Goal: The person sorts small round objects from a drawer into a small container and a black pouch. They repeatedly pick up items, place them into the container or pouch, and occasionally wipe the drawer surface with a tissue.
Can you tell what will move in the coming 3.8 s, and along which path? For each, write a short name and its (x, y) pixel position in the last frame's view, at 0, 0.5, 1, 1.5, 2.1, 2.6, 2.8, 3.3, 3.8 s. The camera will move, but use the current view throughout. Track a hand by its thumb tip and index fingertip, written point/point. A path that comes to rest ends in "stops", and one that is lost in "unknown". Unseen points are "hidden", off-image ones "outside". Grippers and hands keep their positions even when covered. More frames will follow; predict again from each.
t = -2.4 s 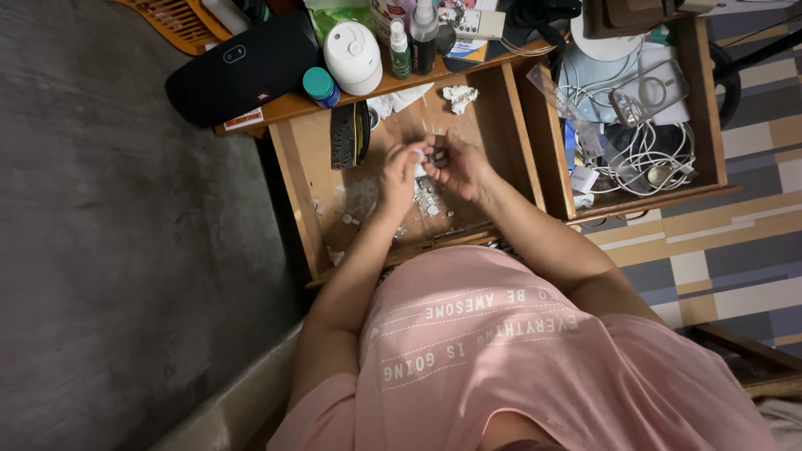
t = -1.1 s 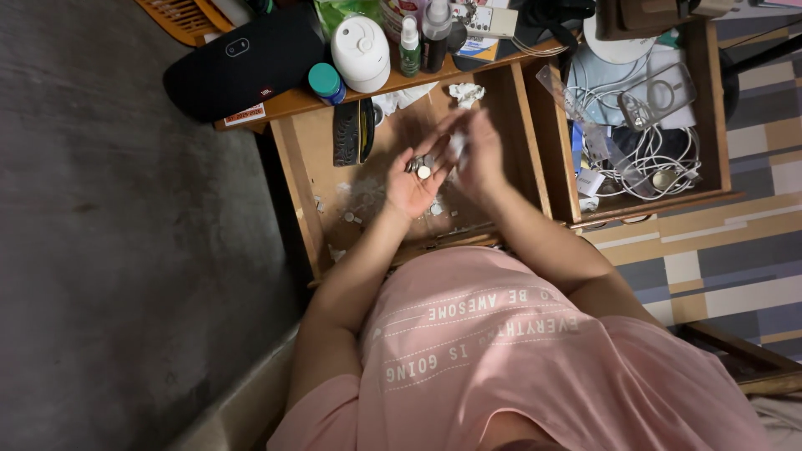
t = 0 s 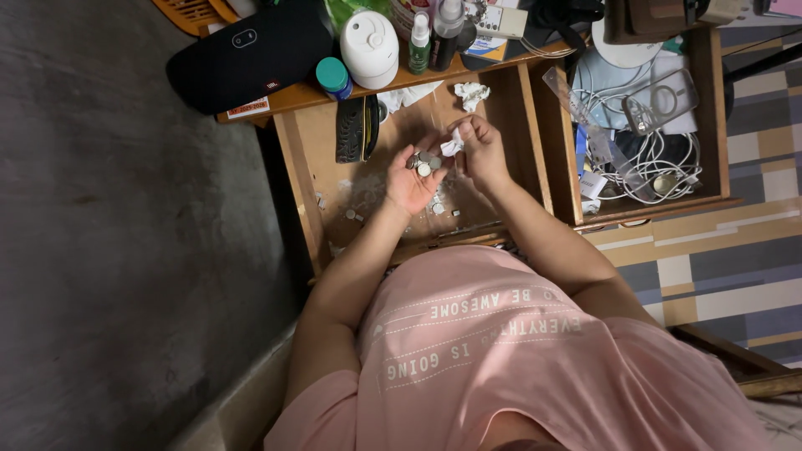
crumpled white tissue: (452, 144) (453, 132) (433, 142) (433, 134) (389, 117) (421, 123) (413, 143) (431, 124) (375, 122)
left hand: (409, 145)/(435, 132) (405, 145)/(425, 133) (417, 149)/(432, 143) (429, 153)/(434, 151) (406, 150)/(412, 147) (406, 143)/(415, 136) (404, 142)/(416, 139) (411, 142)/(423, 141) (405, 147)/(409, 144)
right hand: (461, 125)/(451, 133) (457, 131)/(449, 120) (445, 143)/(441, 133) (446, 140)/(445, 136) (385, 121)/(387, 122) (426, 127)/(426, 117) (428, 147)/(417, 134) (434, 133)/(435, 133) (381, 126)/(379, 123)

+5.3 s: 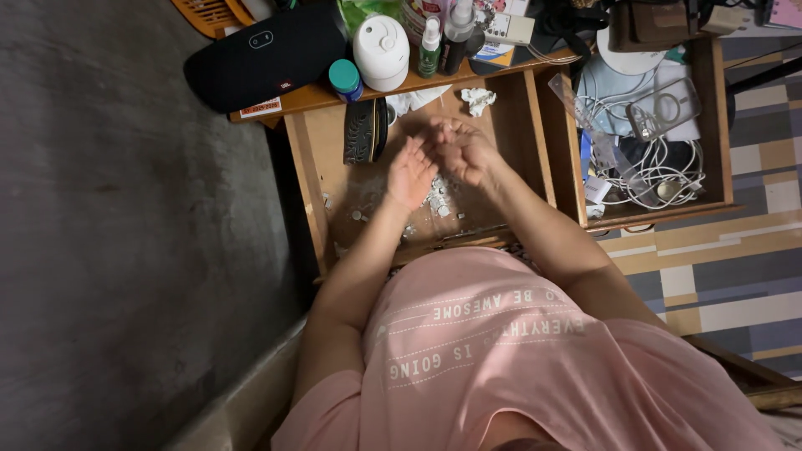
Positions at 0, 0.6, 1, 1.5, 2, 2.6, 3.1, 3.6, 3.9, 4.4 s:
crumpled white tissue: hidden (422, 155) (457, 142) (439, 143) (420, 144) (462, 118) (497, 95) stops
left hand: (407, 139)/(430, 131) (414, 151)/(425, 146) (417, 145)/(422, 135) (438, 151)/(445, 138) (403, 145)/(419, 139) (429, 153)/(430, 144) (431, 146)/(428, 136) (369, 132)/(357, 134) (360, 130)/(352, 136) (373, 132)/(356, 124)
right hand: (450, 124)/(443, 125) (423, 149)/(419, 151) (459, 124)/(453, 119) (442, 138)/(422, 145) (429, 146)/(421, 138) (470, 111)/(464, 103) (437, 139)/(422, 145) (386, 114)/(374, 114) (385, 105)/(372, 111) (446, 198)/(441, 196)

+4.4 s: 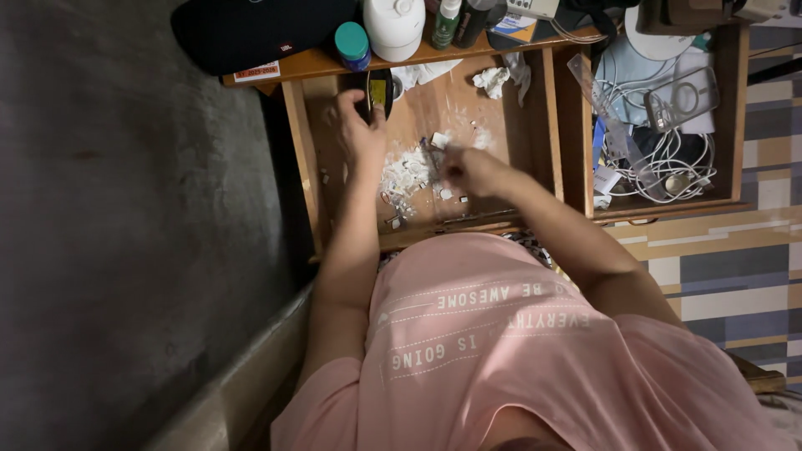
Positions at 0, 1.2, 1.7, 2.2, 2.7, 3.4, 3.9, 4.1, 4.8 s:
left hand: (378, 106)/(360, 96) (415, 168)/(425, 158) (415, 174)/(426, 167) (418, 154)/(415, 152) (412, 171)/(412, 165) (409, 173)/(403, 158) (411, 173)/(407, 162) (409, 169)/(408, 156) (433, 157)/(431, 156)
right hand: (450, 182)/(445, 179) (450, 175)/(449, 163) (444, 191)/(434, 186) (442, 190)/(432, 184) (443, 190)/(437, 190) (450, 169)/(426, 155) (455, 157)/(457, 151) (451, 167)/(446, 158) (460, 173)/(451, 168)

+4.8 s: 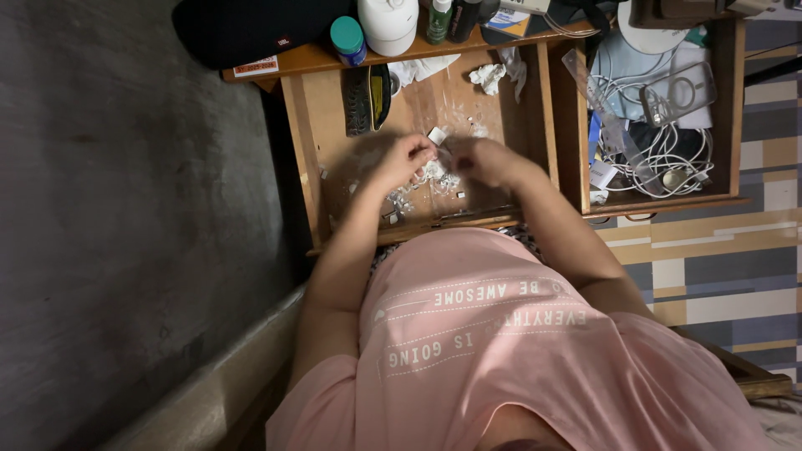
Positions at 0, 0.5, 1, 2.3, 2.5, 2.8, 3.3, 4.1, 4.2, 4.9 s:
left hand: (435, 155)/(432, 154) (432, 176)/(432, 165) (435, 167)/(429, 164) (436, 168)/(452, 158) (434, 156)/(435, 153) (405, 148)/(409, 145) (348, 174)/(349, 176) (381, 195)/(364, 196) (393, 206)/(375, 201) (368, 198)/(371, 199)
right hand: (461, 171)/(452, 166) (452, 174)/(448, 159) (459, 165)/(454, 150) (481, 127)/(487, 124) (481, 130)/(480, 124) (461, 155)/(453, 135) (462, 165)/(452, 148) (460, 137)/(462, 136) (458, 140)/(462, 141) (463, 131)/(469, 132)

